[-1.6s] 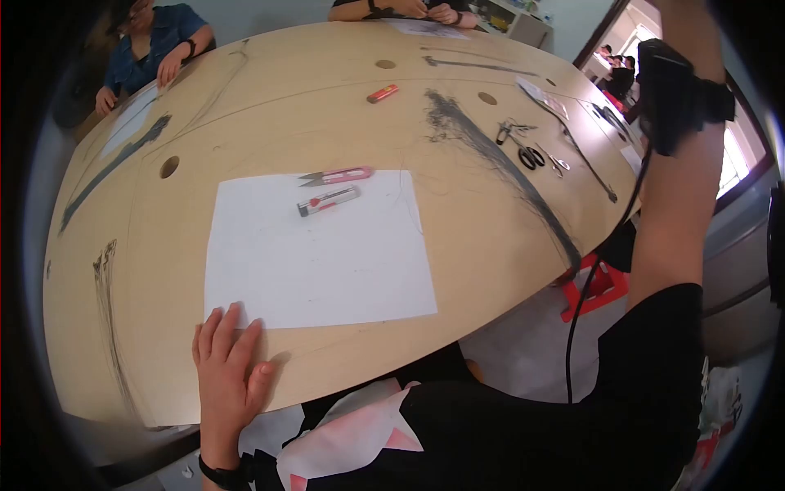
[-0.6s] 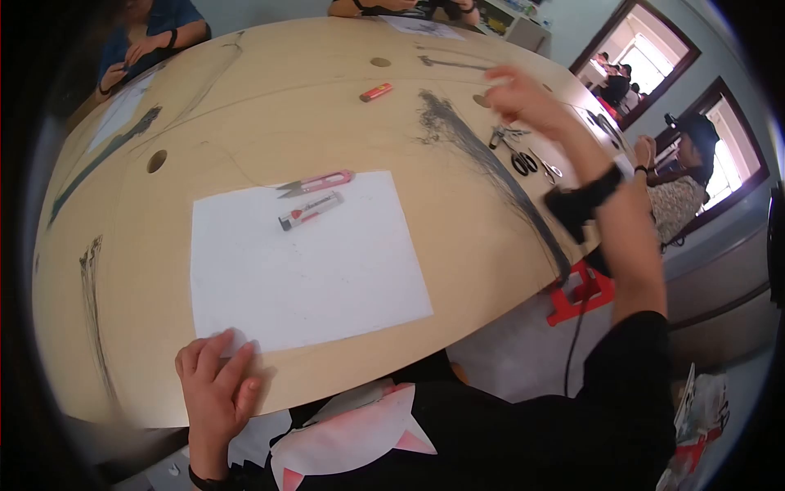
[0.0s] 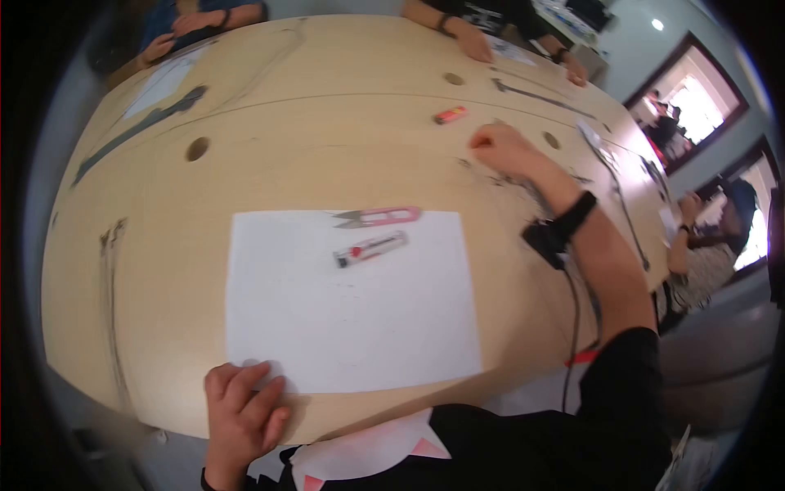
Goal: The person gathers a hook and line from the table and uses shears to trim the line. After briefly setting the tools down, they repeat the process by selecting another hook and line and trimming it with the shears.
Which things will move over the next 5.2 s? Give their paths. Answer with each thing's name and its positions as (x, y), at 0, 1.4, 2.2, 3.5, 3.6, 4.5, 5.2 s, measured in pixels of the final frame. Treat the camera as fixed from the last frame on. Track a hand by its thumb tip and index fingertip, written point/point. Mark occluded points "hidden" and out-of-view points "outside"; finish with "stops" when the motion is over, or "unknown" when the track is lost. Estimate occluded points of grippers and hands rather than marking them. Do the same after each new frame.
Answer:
fishing hook with line: hidden hidden hidden (391, 278) (383, 269) (371, 268) (370, 267)
left hand: (286, 408)/(275, 384) (275, 406)/(266, 385) (287, 432)/(293, 423) (374, 277)/(375, 275) (368, 266)/(371, 268) (367, 281)/(365, 268) (363, 277)/(364, 272)
right hand: (479, 151)/(477, 145) (310, 7)/(313, 7) unknown

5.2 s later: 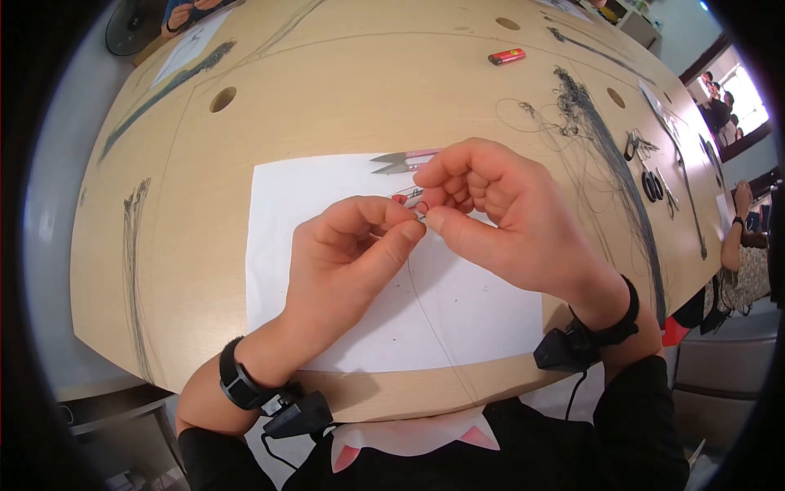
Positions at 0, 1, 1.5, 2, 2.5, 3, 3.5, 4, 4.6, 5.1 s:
pink-handled thread shears: (408, 161) (421, 165) (428, 163) (465, 156) (461, 190) (434, 168) (436, 221) (431, 225) (452, 196) (449, 208)
fishing hook with line: (418, 216) (397, 196) (397, 194) (400, 197) (407, 214) (378, 188) (399, 206) (405, 209) (409, 213) (402, 205)
left hand: (408, 230)/(411, 223) (390, 208)/(390, 204) (394, 213)/(396, 206) (391, 211)/(394, 207) (407, 227)/(413, 219) (381, 206)/(390, 201) (400, 227)/(404, 213) (401, 229)/(404, 223) (405, 229)/(412, 224) (394, 221)/(410, 226)
right hand: (439, 214)/(430, 188) (455, 172)/(448, 169) (462, 166)/(458, 162) (425, 181)/(439, 171) (421, 206)/(423, 209) (425, 193)/(430, 197) (434, 184)/(427, 256) (430, 193)/(439, 263) (421, 219)/(428, 214) (421, 228)/(434, 207)

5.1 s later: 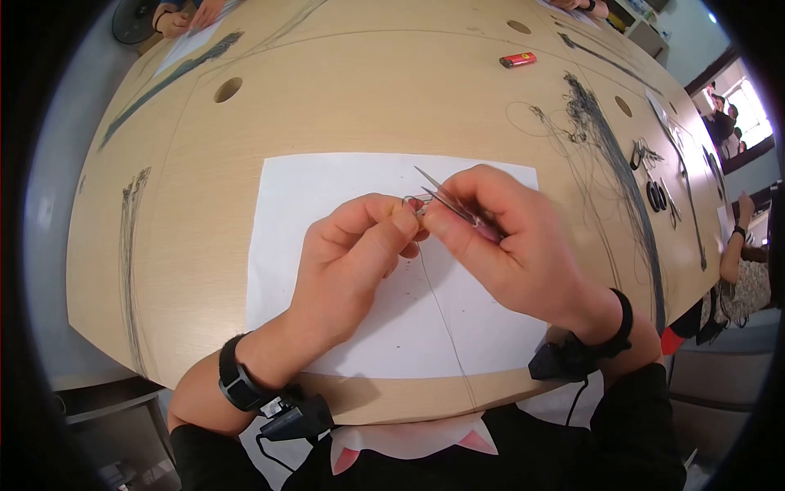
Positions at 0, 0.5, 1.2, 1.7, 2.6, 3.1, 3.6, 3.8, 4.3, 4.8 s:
pink-handled thread shears: (461, 210) (440, 209) (440, 209) (436, 213) (435, 211) (472, 180) (468, 196) (474, 185) (479, 192) (484, 197)
fishing hook with line: (415, 205) (407, 199) (403, 201) (407, 205) (412, 209) (415, 211) (429, 220) (426, 217) (430, 230) (444, 244)
left hand: (406, 221)/(422, 227) (397, 222)/(420, 211) (399, 215)/(419, 211) (398, 214)/(418, 213) (398, 214)/(411, 215) (416, 234)/(422, 229) (428, 245)/(434, 239) (423, 237)/(430, 236) (428, 238)/(443, 241) (441, 262)/(443, 250)
right hand: (434, 229)/(447, 208) (425, 237)/(439, 190) (430, 238)/(442, 195) (431, 240)/(443, 199) (436, 241)/(445, 200) (453, 212)/(446, 199) (453, 216)/(445, 221) (457, 205)/(445, 219) (449, 220)/(440, 226) (451, 224)/(459, 228)

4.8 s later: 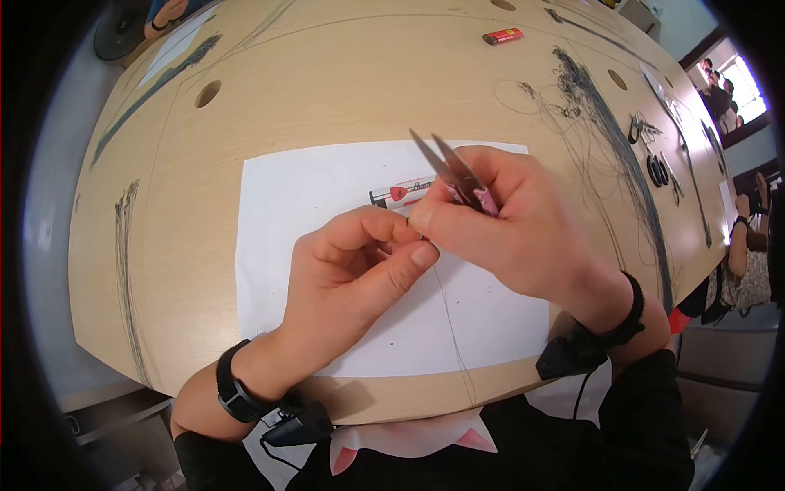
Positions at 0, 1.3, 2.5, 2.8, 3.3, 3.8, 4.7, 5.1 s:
pink-handled thread shears: (462, 182) (453, 183) (450, 182) (504, 128) (490, 124) (441, 158) (449, 180) (447, 179)
fishing hook with line: (422, 236) (407, 221) (397, 206) (202, 112) hidden hidden (124, 199) (125, 200)
left hand: (421, 255)/(422, 243) (396, 233)/(414, 240) (383, 220)/(405, 227) (179, 158)/(226, 119) unknown
right hand: (425, 215)/(438, 217) (426, 211)/(428, 223) (424, 200)/(424, 202) (466, 159)/(443, 181) (455, 145)/(447, 178) (419, 184)/(429, 204) (426, 202)/(430, 210) (425, 202)/(428, 210)

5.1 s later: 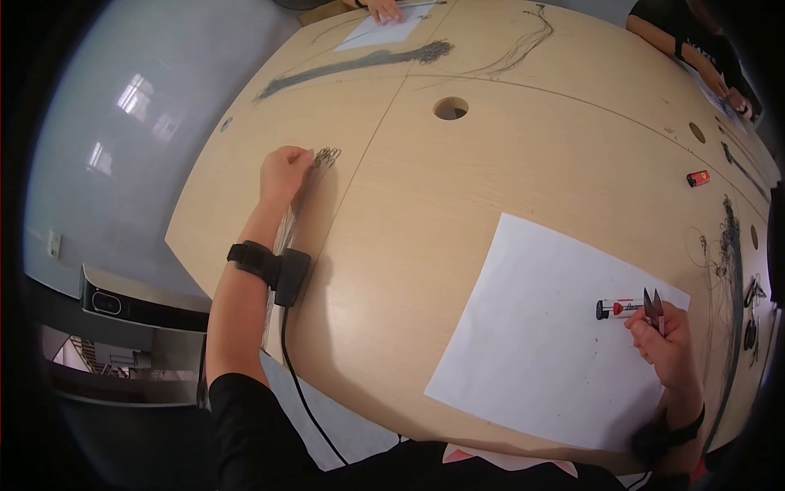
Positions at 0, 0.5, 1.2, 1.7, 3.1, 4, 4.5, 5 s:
pink-handled thread shears: (655, 314) (655, 315) (647, 316) (772, 267) (713, 278) (735, 287) (713, 320) (701, 320)
fishing hook with line: hidden hidden hidden hidden hidden (705, 310) (678, 339) (669, 339)
left hand: (306, 153)/(303, 154) (279, 184)/(285, 178) (279, 177)/(282, 164) (500, 347)/(544, 316) (600, 309)/(607, 297) (699, 313)/(693, 298) (676, 333)/(669, 337) (664, 343)/(659, 343)
right hand: (637, 324)/(633, 327) (636, 323)/(632, 326) (636, 328)/(631, 326) (761, 280)/(758, 277) (709, 305)/(715, 300) (714, 316)/(719, 293) (692, 351)/(693, 322) (676, 354)/(675, 338)

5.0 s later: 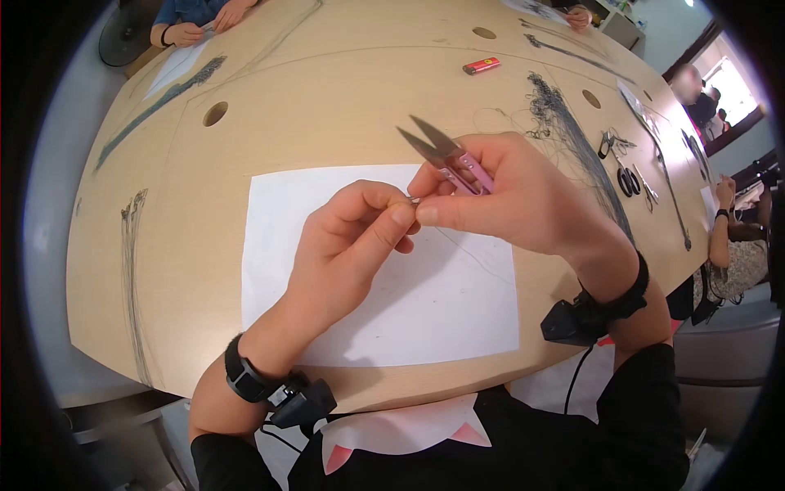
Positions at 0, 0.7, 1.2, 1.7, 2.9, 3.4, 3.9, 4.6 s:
pink-handled thread shears: (451, 161) (452, 173) (442, 179) (450, 173) (445, 198) (444, 193) (448, 180) (445, 184)
fishing hook with line: (413, 201) (408, 207) (413, 217) (406, 208) (411, 220) (410, 214) (406, 202) (400, 204)
left hand: (403, 208)/(410, 213) (397, 208)/(398, 213) (399, 217)/(403, 218) (399, 213)/(402, 216) (398, 226)/(396, 218) (401, 222)/(402, 208) (409, 222)/(412, 220) (399, 204)/(403, 226)
right hand: (431, 212)/(429, 198) (425, 209)/(420, 209) (424, 209)/(434, 221) (419, 213)/(413, 204) (424, 224)/(423, 202) (423, 219)/(426, 215) (424, 204)/(417, 207) (420, 204)/(411, 209)

